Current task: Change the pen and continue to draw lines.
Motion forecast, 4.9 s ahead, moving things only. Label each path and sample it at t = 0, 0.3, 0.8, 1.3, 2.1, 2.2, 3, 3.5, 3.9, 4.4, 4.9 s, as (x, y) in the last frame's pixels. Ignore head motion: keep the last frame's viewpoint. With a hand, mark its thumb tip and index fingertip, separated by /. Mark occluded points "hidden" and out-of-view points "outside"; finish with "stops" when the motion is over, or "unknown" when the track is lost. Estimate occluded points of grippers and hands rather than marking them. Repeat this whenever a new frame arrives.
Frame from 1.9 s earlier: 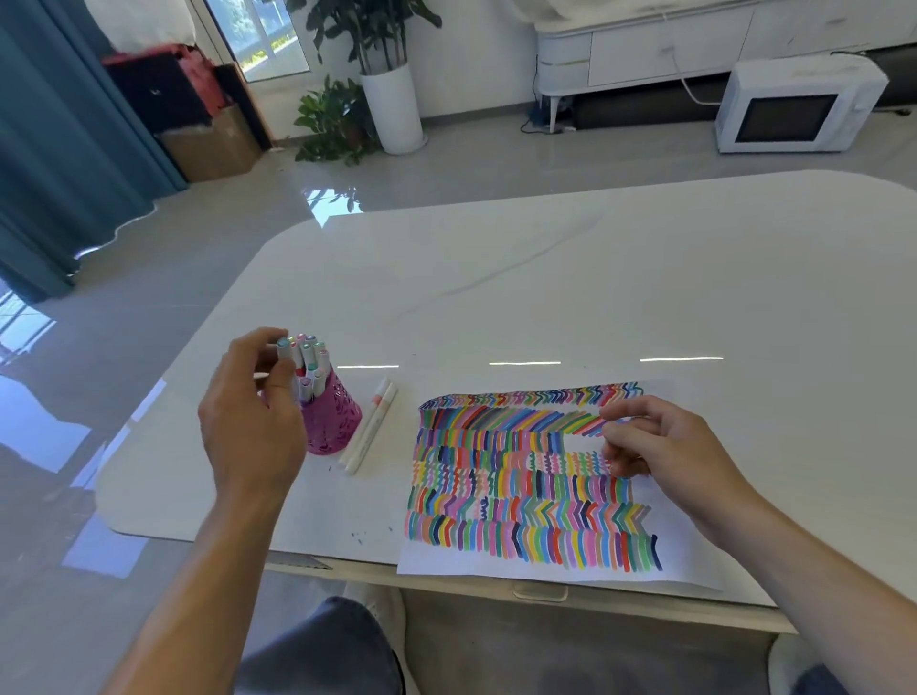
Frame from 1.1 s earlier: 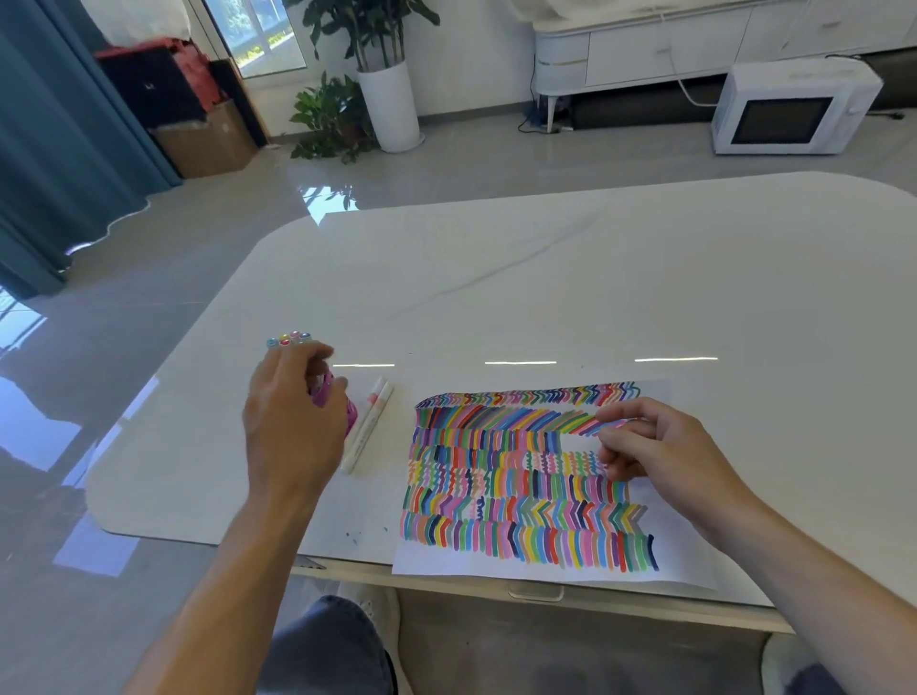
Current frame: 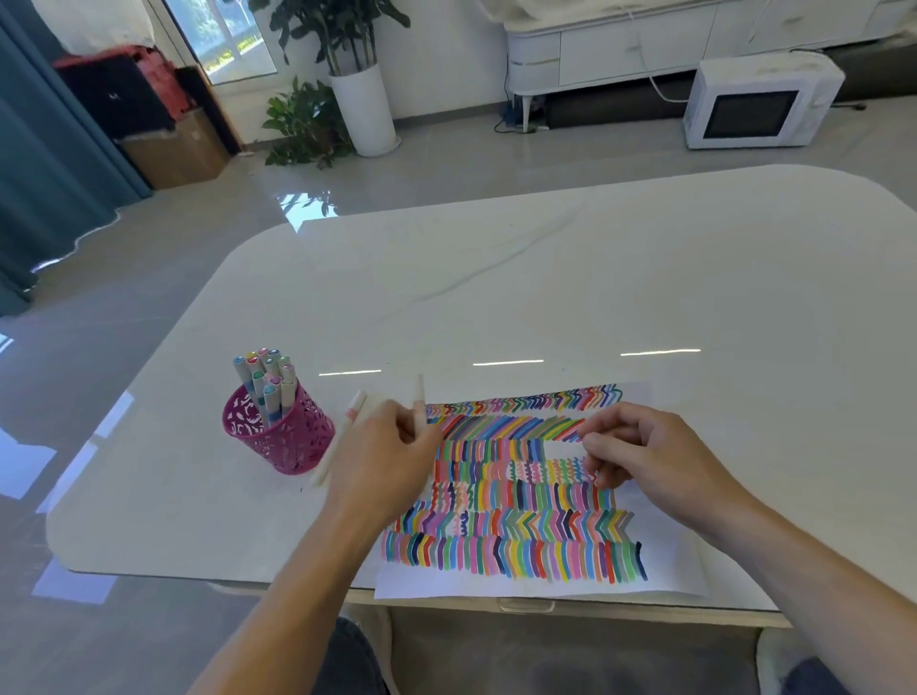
white marker with pale band: (420, 416) (520, 443) (639, 461) (657, 479) (698, 437) (707, 448) (724, 459) (716, 466) (724, 467) (727, 457) (703, 414)
left hand: (432, 412)/(428, 435) (520, 431)/(520, 447) (615, 452)/(612, 458) (629, 472)/(635, 474) (621, 479)/(626, 461) (632, 489)/(639, 466) (625, 497)/(636, 480) (622, 500)/(635, 477) (618, 497)/(636, 472) (620, 495)/(637, 473) (612, 451)/(616, 429)
right hand: (587, 438)/(582, 442) (576, 444)/(572, 441) (638, 473)/(634, 463) (629, 480)/(670, 500) (692, 437)/(663, 406) (702, 435)/(672, 431) (681, 437)/(679, 445) (666, 455)/(683, 466) (673, 467)/(698, 481) (683, 455)/(701, 469) (662, 406)/(654, 413)

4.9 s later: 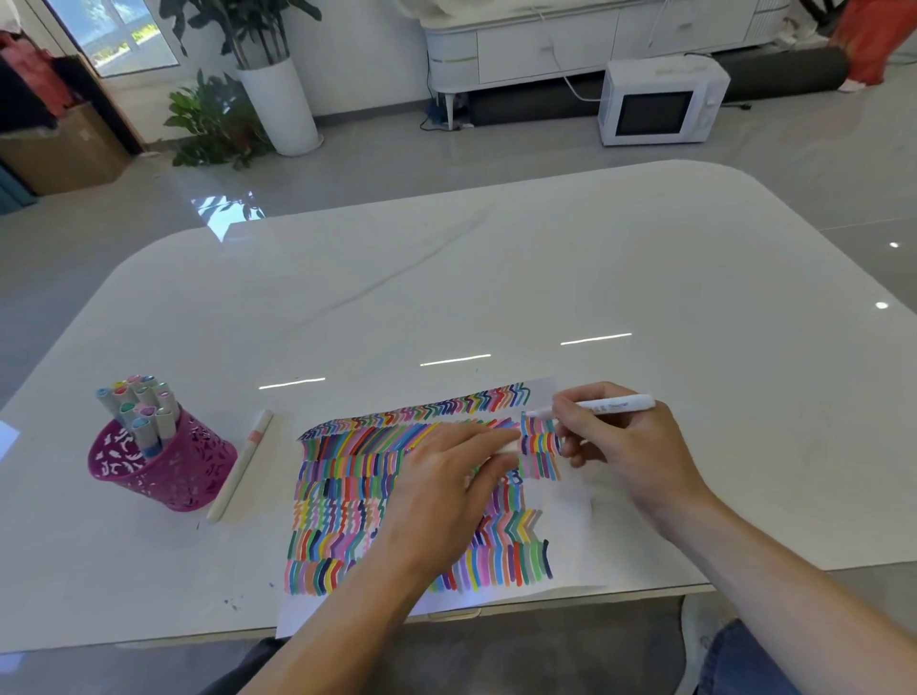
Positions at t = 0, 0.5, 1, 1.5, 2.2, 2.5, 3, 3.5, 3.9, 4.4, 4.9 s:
white marker with pale band: (595, 407) (560, 405) (532, 420) (497, 415) (96, 425) (111, 434) hidden hidden hidden hidden hidden
white marker with pink band: (239, 466) (239, 466) (239, 466) (239, 466) (239, 466) (239, 466) (239, 466) (263, 467) (281, 467) (287, 439) (465, 471)
left hand: (513, 452)/(518, 428) (476, 441)/(481, 420) (468, 446)/(482, 426) (438, 419)/(449, 405) (59, 384)/(76, 360) (86, 402)/(82, 381) (118, 425)/(123, 410) (269, 445)/(267, 417) (267, 465)/(262, 457) (291, 440)/(278, 434) (454, 457)/(438, 409)
right hand: (558, 402)/(552, 410) (543, 397)/(536, 411) (522, 416)/(512, 424) (507, 421)/(494, 415) (490, 436)/(489, 426) (481, 445)/(478, 433) (483, 444)/(475, 435) (485, 443)/(477, 434) (485, 445)/(477, 437) (488, 445)/(478, 445) (474, 447)/(465, 441)

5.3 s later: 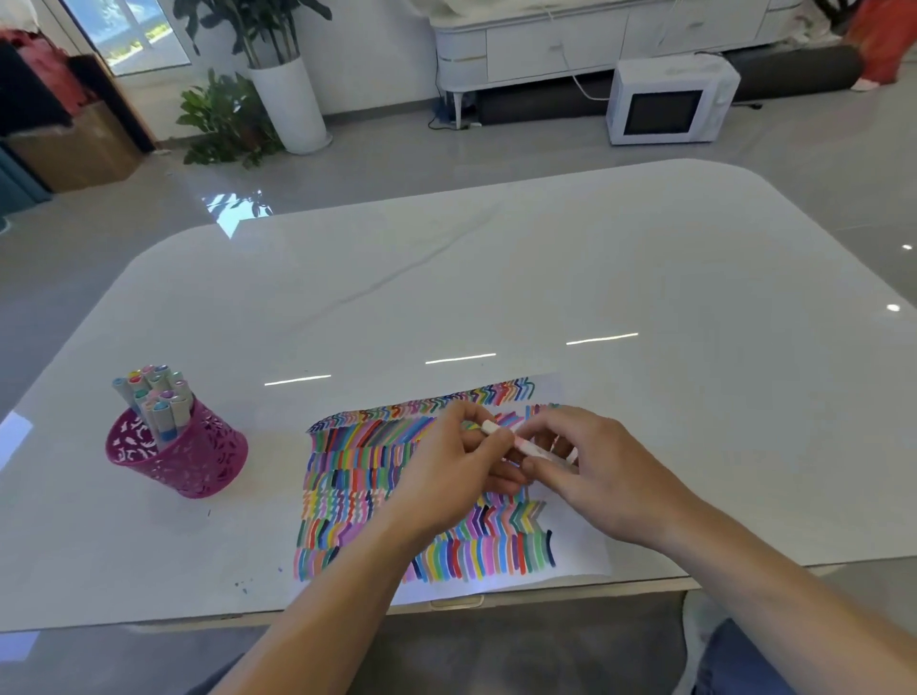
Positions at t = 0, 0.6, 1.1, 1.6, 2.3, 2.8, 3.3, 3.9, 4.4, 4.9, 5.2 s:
white marker with pink band: (533, 450) (564, 470) (595, 437) (602, 435) (622, 450) (624, 450) (628, 446) (614, 402) (565, 391) (548, 394) (533, 412)
left hand: (508, 429)/(499, 427) (525, 456)/(533, 478) (517, 450)/(517, 458) (547, 491)/(548, 476) (543, 492)/(549, 470) (542, 492)/(547, 468) (539, 491)/(546, 465) (537, 488)/(541, 471) (480, 439)/(488, 419) (475, 442)/(491, 423) (477, 448)/(491, 428)
right hand: (521, 457)/(512, 440) (532, 472)/(569, 485) (577, 426)/(602, 470) (589, 439)/(574, 414) (574, 443)/(599, 450) (574, 446)/(604, 456) (579, 452)/(613, 463) (576, 401)/(580, 406) (554, 381)/(539, 397) (540, 384)/(524, 399) (528, 400)/(516, 418)

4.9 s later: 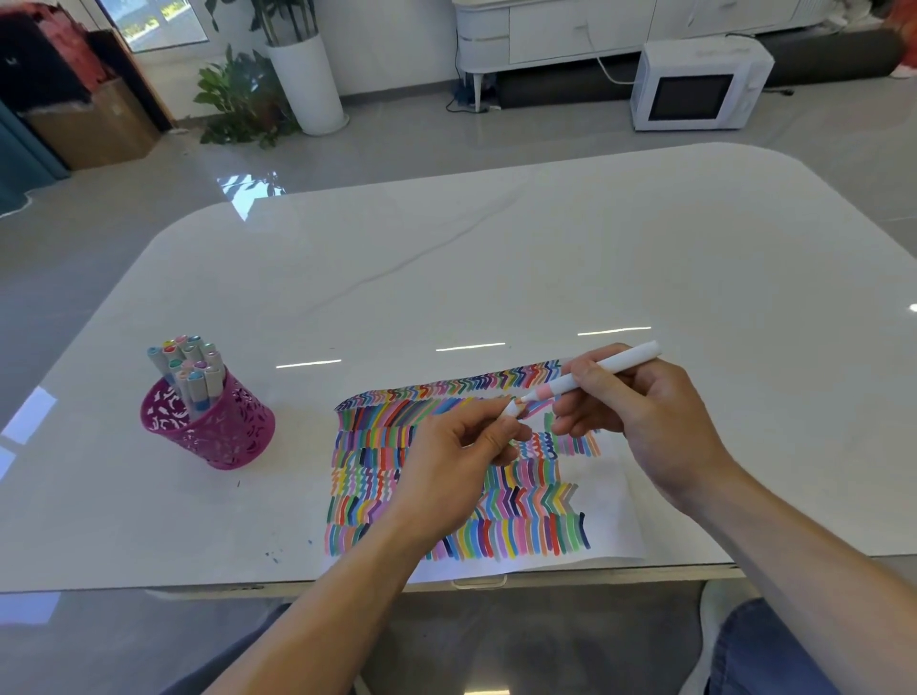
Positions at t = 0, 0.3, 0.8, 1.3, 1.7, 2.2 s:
white marker with pink band: (590, 373) (572, 391) (568, 394) (515, 390) (303, 379) (157, 381)
left hand: (509, 421)/(524, 403) (510, 427)/(523, 408) (508, 422)/(519, 401) (456, 389)/(468, 380) (286, 339)/(287, 318) (139, 349)/(135, 330)
right hand: (580, 364)/(561, 379) (565, 380)/(552, 398) (558, 385)/(539, 398) (558, 390)/(543, 383) (535, 404)/(531, 396) (510, 424)/(505, 414)

